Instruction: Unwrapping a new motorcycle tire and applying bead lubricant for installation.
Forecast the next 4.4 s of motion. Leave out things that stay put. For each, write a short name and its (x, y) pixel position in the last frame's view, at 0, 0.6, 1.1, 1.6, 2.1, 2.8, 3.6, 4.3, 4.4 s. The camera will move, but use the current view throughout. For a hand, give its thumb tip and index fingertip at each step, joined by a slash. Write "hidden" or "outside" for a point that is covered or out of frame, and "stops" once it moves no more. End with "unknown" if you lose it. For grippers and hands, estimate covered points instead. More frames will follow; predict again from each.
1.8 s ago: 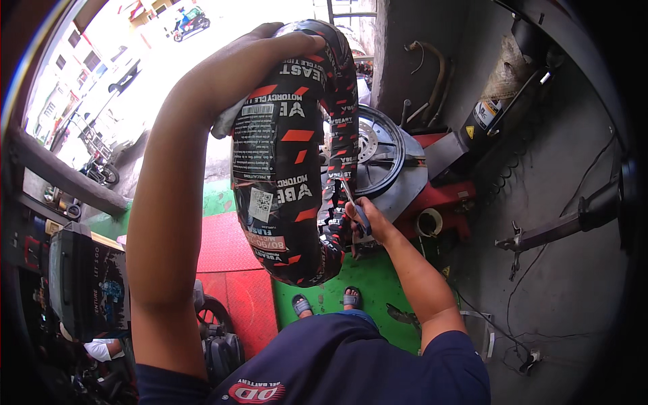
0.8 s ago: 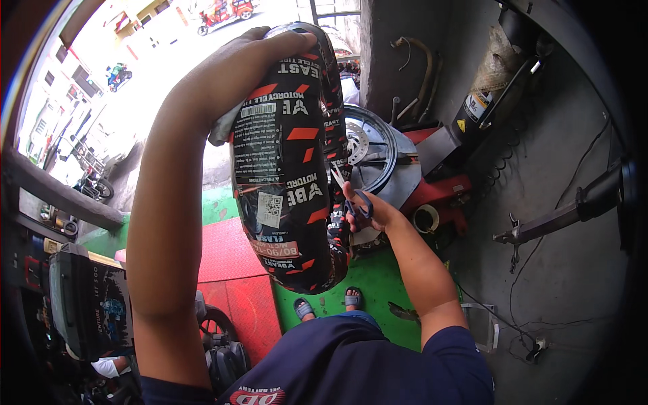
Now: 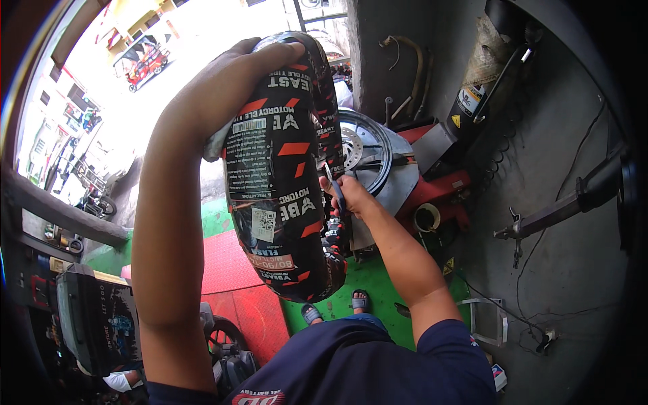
black motorcycle tire: (283, 170) (283, 170) (292, 168) (300, 166) (300, 165) (283, 158) (269, 189) (262, 162) (280, 164)
dark-handled scissors: (335, 190) (329, 180) (330, 171) (335, 162) (333, 159) (350, 236) (341, 237) (335, 243) (344, 237)
black and red printed foil tire wrapping: (275, 174) (276, 175) (283, 173) (290, 170) (281, 167) (231, 131) (200, 174) (189, 127) (208, 147)
left hand: (292, 50)/(291, 61) (301, 48)/(290, 58) (299, 54)/(283, 55) (316, 51)/(281, 46) (305, 51)/(289, 52) (130, 158)/(158, 117) (176, 137)/(190, 138) (187, 86)/(201, 76) (227, 74)/(226, 60)
right hand: (320, 176)/(328, 188) (321, 169)/(324, 177) (319, 165)/(326, 170) (318, 160)/(330, 162) (319, 158)/(334, 155) (333, 264)/(334, 225) (320, 248)/(324, 232) (330, 247)/(320, 251) (343, 242)/(328, 249)

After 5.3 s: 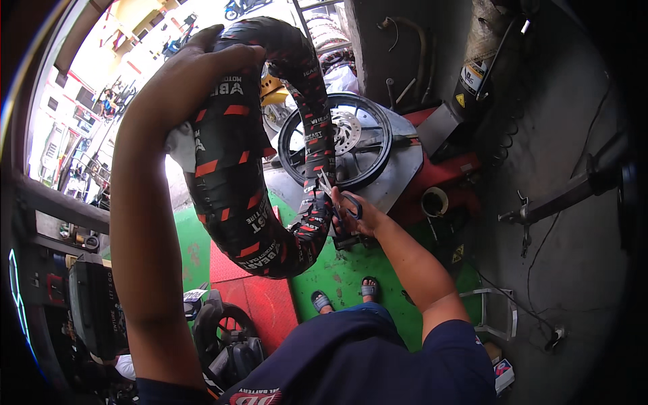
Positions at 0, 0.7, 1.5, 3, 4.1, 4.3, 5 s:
black motorcycle tire: (253, 152) (251, 149) (244, 150) (235, 144) (256, 153) (258, 149) (255, 144)
dark-handled scissors: (338, 198) (333, 176) (342, 194) (339, 194) (334, 173) (328, 166) (324, 158)
black and red printed foil tire wrapping: (231, 162) (231, 159) (233, 160) (222, 151) (245, 161) (249, 156) (242, 153)
left hand: (252, 56)/(231, 38) (247, 59)/(234, 45) (261, 52)/(240, 45) (252, 48)/(273, 43) (256, 65)/(264, 44) (257, 63)/(264, 38) (251, 67)/(264, 46)
right hand: (337, 188)/(329, 204) (317, 170)/(335, 175) (347, 179)/(334, 200) (336, 186)/(337, 201) (330, 155)/(320, 179) (314, 151)/(320, 170) (309, 145)/(321, 155)

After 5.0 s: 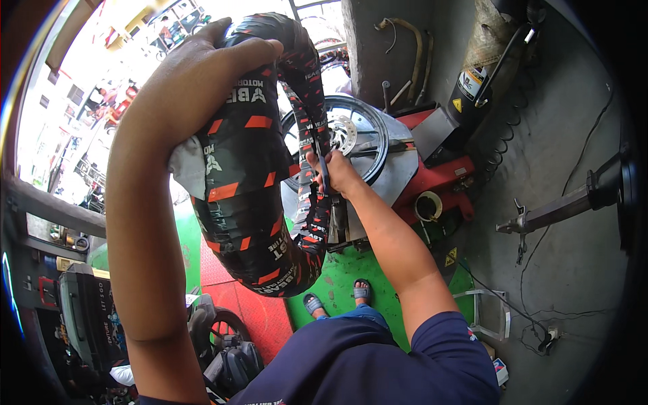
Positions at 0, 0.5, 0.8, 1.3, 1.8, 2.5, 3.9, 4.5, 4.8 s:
black motorcycle tire: (255, 157) (264, 160) (264, 156) (263, 163) (285, 211) (247, 203) (250, 246) (285, 297) (333, 338)
dark-handled scissors: (322, 164) (330, 158) (393, 230) (386, 294) (339, 302) (271, 315) stops
black and red printed foil tire wrapping: (241, 167) (239, 170) (196, 150) (185, 145) (285, 211) (193, 209) (206, 233) (256, 285) (313, 329)
left hand: (253, 71)/(267, 47) (241, 75)/(264, 50) (220, 49)/(221, 46) (203, 87)/(200, 59) (76, 275)/(68, 259) (180, 141)/(184, 100) (170, 272)/(144, 201) (219, 296)/(254, 275) (279, 328)/(306, 313)
right hand: (307, 152)/(319, 161) (321, 153)/(336, 152) (384, 238)/(401, 231) (387, 306)/(395, 293) (337, 314)/(342, 302) (328, 304)/(336, 296) (226, 189)/(186, 192) (277, 319)/(269, 289) (330, 341)/(329, 325)

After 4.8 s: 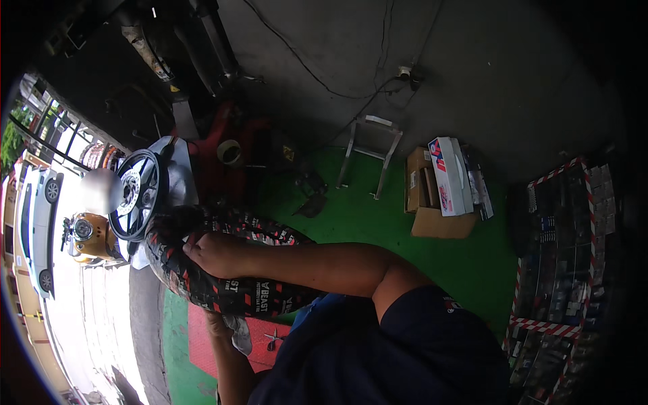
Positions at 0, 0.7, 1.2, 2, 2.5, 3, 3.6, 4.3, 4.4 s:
black motorcycle tire: (228, 263) (344, 244) (395, 204) (390, 203) (380, 202) (378, 198) (380, 204) (382, 174) (381, 170)
black and red printed foil tire wrapping: (208, 273) (329, 243) (395, 195) (398, 184) (386, 185) (383, 180) (379, 189) (352, 141) (351, 136)
left hand: (202, 303)/(216, 281) (309, 268)/(316, 270) (396, 205)/(398, 216) (413, 206)/(405, 199) (405, 199)/(401, 203) (397, 202)/(395, 201) (397, 200)/(386, 199) (368, 150)/(370, 157) (369, 145)/(371, 153)
right hand: (188, 250)/(193, 251) (327, 225)/(319, 235) (403, 183)/(389, 191) (405, 192)/(418, 180) (413, 197)/(415, 192) (411, 182)/(411, 186) (409, 185)/(403, 193) (436, 236)/(441, 230) (433, 241)/(438, 235)

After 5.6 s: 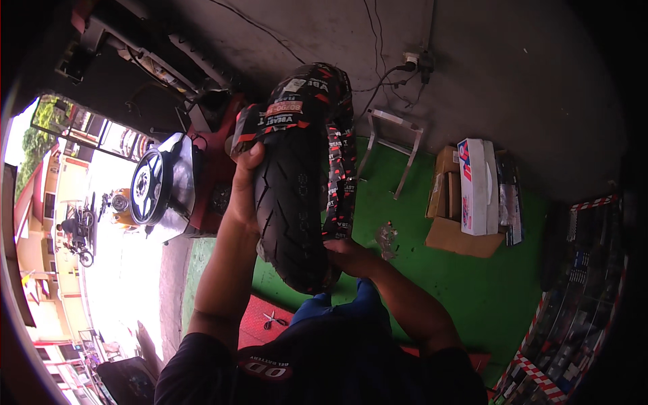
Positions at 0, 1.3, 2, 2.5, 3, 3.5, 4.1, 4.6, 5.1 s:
black motorcycle tire: (299, 182) (290, 153) (292, 179) (291, 173) (294, 181) (297, 187) (275, 197) (295, 218) (300, 223)
black and red printed foil tire wrapping: (299, 109) (269, 80) (294, 108) (295, 96) (293, 99) (292, 108) (279, 117) (292, 151) (299, 162)
left hand: (248, 141)/(293, 132) (247, 102)/(288, 93) (210, 158)/(256, 134) (193, 150)/(251, 124) (211, 150)/(255, 127) (205, 142)/(267, 120) (199, 159)/(248, 136) (276, 182)/(302, 173) (289, 185)/(313, 186)
right hand: (318, 251)/(312, 255) (415, 252)/(421, 262) (333, 229)/(342, 212) (380, 206)/(383, 202) (361, 187)/(366, 176) (367, 185)/(374, 182) (344, 155)/(340, 142) (308, 185)/(298, 158) (320, 170)/(321, 164)

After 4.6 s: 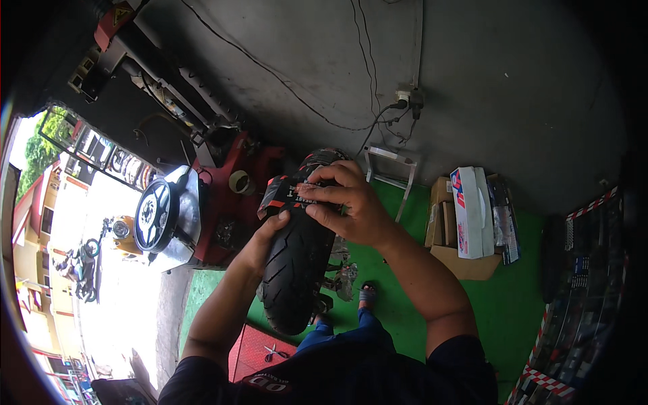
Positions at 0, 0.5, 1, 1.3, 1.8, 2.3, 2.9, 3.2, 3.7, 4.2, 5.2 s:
black motorcycle tire: (301, 245) (305, 251) (312, 256) (322, 255) (327, 271) (319, 258) (325, 233) (315, 222) (278, 176) (251, 179) (280, 215)
black and red printed foil tire wrapping: (299, 185) (304, 195) (321, 194) (328, 200) (406, 193) (464, 220) (364, 239) (366, 249) (383, 257) (378, 273) (378, 273)
left hand: (284, 212)/(306, 206) (295, 216)/(315, 218) (309, 221)/(325, 227) (322, 218)/(333, 223) (329, 268)/(335, 268) (259, 281)/(292, 263) (267, 245)/(304, 209) (237, 223)/(278, 181) (184, 150)/(223, 117) (164, 164)/(213, 144) (202, 206)/(242, 187)
right hand: (313, 214)/(304, 191) (322, 202)/(323, 197) (336, 188)/(338, 185) (343, 189)/(345, 188) (452, 149)/(453, 160) (541, 192)/(536, 209) (388, 216)/(395, 178) (380, 221)/(377, 213) (406, 261)/(407, 261) (377, 220)/(395, 203) (330, 161)/(338, 157)

